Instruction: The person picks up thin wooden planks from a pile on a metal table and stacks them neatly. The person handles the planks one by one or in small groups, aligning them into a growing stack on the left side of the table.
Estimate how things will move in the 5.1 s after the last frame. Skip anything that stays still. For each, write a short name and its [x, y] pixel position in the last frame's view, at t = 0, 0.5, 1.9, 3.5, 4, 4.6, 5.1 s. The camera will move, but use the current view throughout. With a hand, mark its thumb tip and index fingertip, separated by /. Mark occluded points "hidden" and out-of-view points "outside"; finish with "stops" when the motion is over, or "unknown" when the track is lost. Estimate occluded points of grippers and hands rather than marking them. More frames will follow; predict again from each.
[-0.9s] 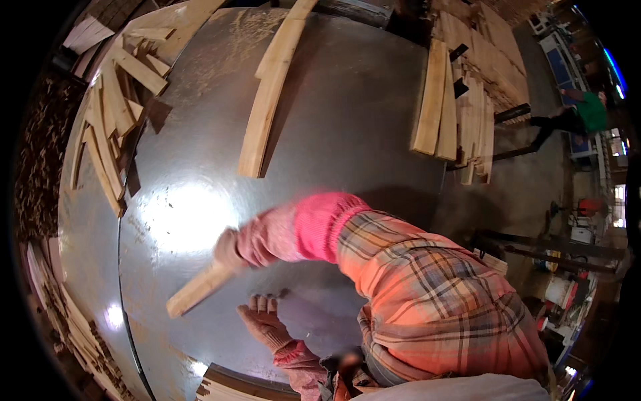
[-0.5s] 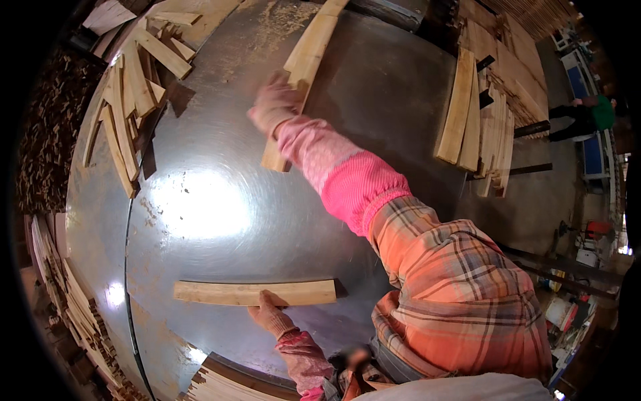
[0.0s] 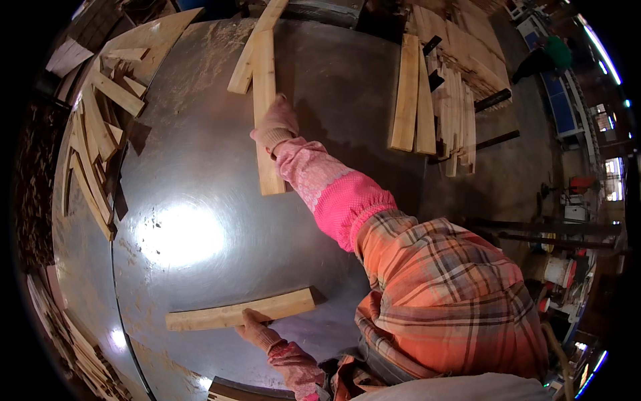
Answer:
light wooden plank: [242, 313] [235, 281] [242, 286] outside hidden hidden hidden
light wooden plank: [264, 108] [240, 269] [246, 268] outside hidden hidden hidden
left hand: [244, 311]/[242, 311] [253, 282]/[237, 285] [275, 282]/[246, 297] outside [262, 374]/[241, 378] [302, 352]/[287, 347] [319, 343]/[303, 338]
right hand: [259, 130]/[278, 102] [272, 279]/[264, 262] [313, 303]/[305, 287] [300, 314]/[291, 307] [309, 265]/[304, 260] [312, 260]/[311, 251] [309, 253]/[310, 245]

